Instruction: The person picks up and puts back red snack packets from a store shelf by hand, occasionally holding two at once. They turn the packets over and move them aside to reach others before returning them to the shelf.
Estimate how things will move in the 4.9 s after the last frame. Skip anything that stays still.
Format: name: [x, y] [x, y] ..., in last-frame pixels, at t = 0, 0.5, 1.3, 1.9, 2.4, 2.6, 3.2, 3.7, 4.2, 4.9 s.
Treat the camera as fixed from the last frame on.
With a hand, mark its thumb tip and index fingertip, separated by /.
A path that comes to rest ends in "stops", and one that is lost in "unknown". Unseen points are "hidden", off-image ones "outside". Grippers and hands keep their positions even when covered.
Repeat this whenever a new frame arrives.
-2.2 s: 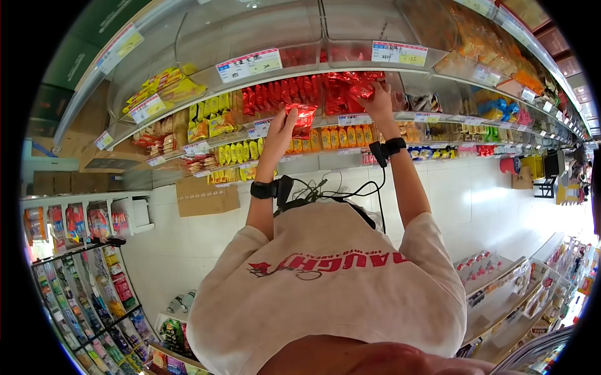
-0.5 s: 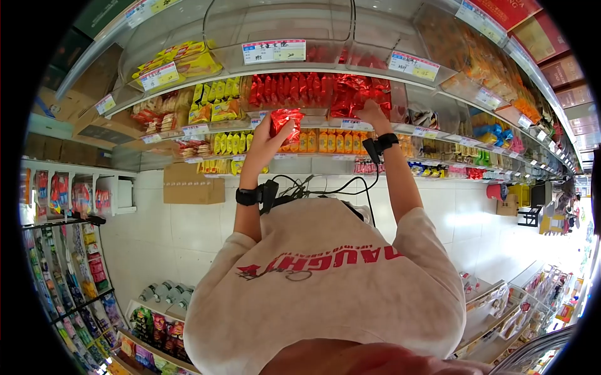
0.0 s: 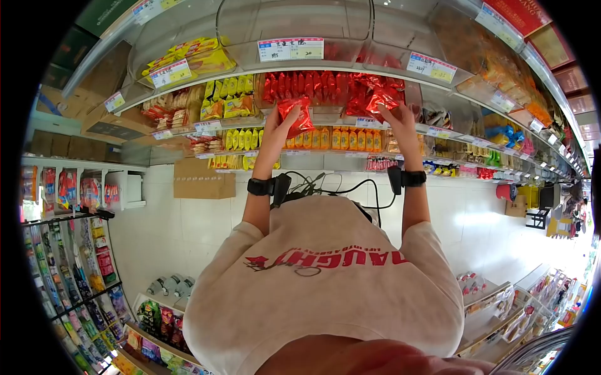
red snack packet: [297, 115] [307, 119] [261, 111] [278, 89] [270, 89] [275, 87] [275, 88] [274, 86] [272, 88] hidden
red snack packet: [381, 101] [316, 115] [267, 110] [285, 88] [275, 88] [279, 87] [281, 89] [279, 87] hidden hidden
left hand: [295, 108]/[297, 102] [292, 104]/[298, 106] [258, 107]/[263, 100] [260, 104]/[255, 90] [277, 119]/[268, 95] [277, 112]/[267, 87] [275, 109]/[276, 89] [283, 109]/[278, 92] [283, 113]/[281, 95] [279, 105]/[281, 94]
right hand: [380, 106]/[384, 104] [317, 121]/[320, 109] [269, 131]/[281, 111] [285, 107]/[295, 75] [277, 105]/[281, 83] [280, 104]/[283, 80] [284, 102]/[280, 82] [285, 89]/[281, 83] [299, 75]/[300, 65] [315, 93]/[313, 88]

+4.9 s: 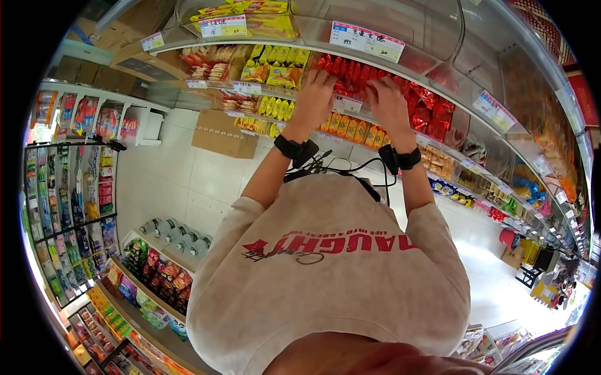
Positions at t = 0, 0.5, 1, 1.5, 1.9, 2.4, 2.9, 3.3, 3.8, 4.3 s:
left hand: [330, 90]/[335, 79] [328, 80]/[337, 73] [324, 83]/[327, 79] [336, 97]/[335, 83] [338, 106]/[335, 86] stops
right hand: [371, 90]/[370, 83] [363, 98]/[364, 98] [360, 99]/[363, 100] [358, 101]/[362, 96] [347, 105]/[356, 90] [343, 108]/[350, 91] [353, 102]/[362, 92] [353, 97]/[359, 87] [347, 76]/[350, 68] [337, 79]/[336, 73]

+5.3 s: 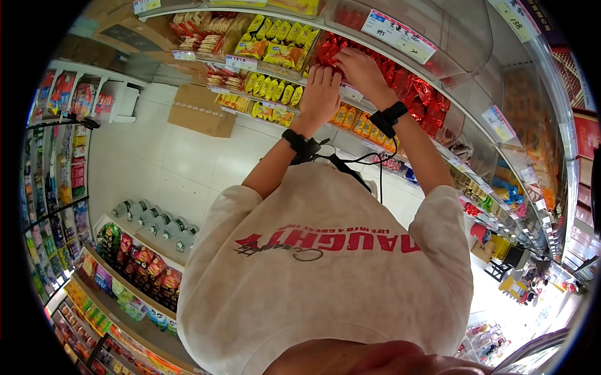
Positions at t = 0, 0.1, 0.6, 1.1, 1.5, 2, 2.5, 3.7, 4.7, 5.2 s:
red snack packet: hidden hidden hidden hidden hidden hidden hidden [434, 122] [422, 126] [400, 117]
left hand: [336, 91]/[338, 77] [337, 90]/[338, 77] [337, 91]/[337, 75] [335, 91]/[340, 75] [335, 89]/[347, 73] [335, 93]/[338, 72] [339, 95]/[345, 72] [353, 108]/[365, 84] [378, 102]/[379, 89] [392, 120]/[394, 105]
right hand: [341, 64]/[339, 59] [341, 65]/[340, 60] [337, 63]/[337, 56] [348, 63]/[346, 57] [373, 89]/[372, 82] [351, 88]/[363, 81] [351, 89]/[359, 76] [432, 122]/[437, 119] [437, 115]/[429, 113] [404, 113]/[409, 100]

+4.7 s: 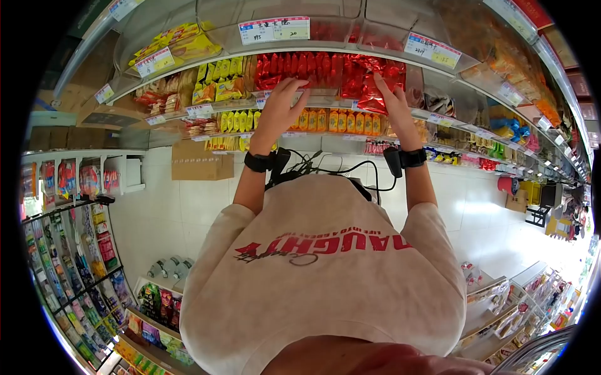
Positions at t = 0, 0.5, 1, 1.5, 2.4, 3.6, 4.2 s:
red snack packet: [373, 97] [337, 97] [304, 79] [293, 82] [280, 83] hidden hidden
left hand: [308, 93]/[306, 81] [326, 103]/[324, 89] [292, 91]/[283, 78] [294, 105]/[285, 86] [263, 102]/[257, 90] [287, 95]/[289, 84] [325, 95]/[329, 90]
right hand: [379, 78]/[376, 80] [336, 92]/[339, 77] [319, 79]/[319, 67] [306, 82]/[303, 75] [294, 96]/[299, 81] [299, 95]/[303, 82] [366, 90]/[374, 85]

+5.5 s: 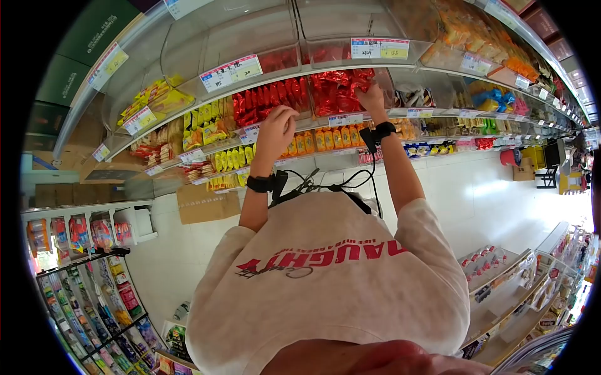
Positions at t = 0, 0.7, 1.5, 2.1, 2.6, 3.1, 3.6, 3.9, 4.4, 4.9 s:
red snack packet: [361, 86] [363, 86] [356, 89] [314, 123] [319, 103] [301, 114] [295, 123] [292, 132] [284, 118] [282, 102]
red snack packet: hidden hidden hidden [304, 127] [286, 123] [286, 128] [289, 129] [289, 136] [282, 120] [279, 106]
left hand: [292, 118]/[296, 114] [308, 130]/[311, 126] [300, 132]/[302, 128] [298, 124]/[303, 117] [283, 119]/[280, 115] [285, 128]/[284, 115] [295, 134]/[288, 118] [295, 141]/[288, 126] [278, 131]/[265, 111] [285, 131]/[274, 114]
right hand: [353, 87]/[368, 79] [358, 92]/[364, 85] [347, 96]/[356, 88] [320, 129]/[320, 115] [325, 109]/[331, 94] [310, 116]/[315, 105] [301, 133]/[304, 112] [302, 143]/[302, 121] [293, 129]/[296, 106] [281, 110]/[285, 87]

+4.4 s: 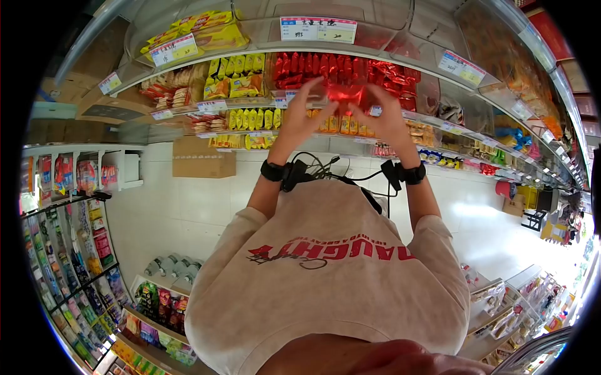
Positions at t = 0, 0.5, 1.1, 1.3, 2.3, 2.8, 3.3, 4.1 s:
red snack packet: [345, 95] [340, 78] [339, 73] [337, 71] [341, 76] [341, 77] [338, 74] [334, 80]
red snack packet: [342, 97] [335, 80] hidden hidden hidden hidden hidden hidden
left hand: [335, 107]/[324, 81] [331, 107]/[324, 87] [325, 105]/[323, 88] stops
right hand: [352, 109]/[359, 87] [337, 84]/[347, 63] [329, 74]/[342, 56] [325, 68]/[336, 50] [330, 78]/[350, 71] [338, 83]/[345, 75] [338, 89]/[342, 70] [339, 86]/[336, 73]

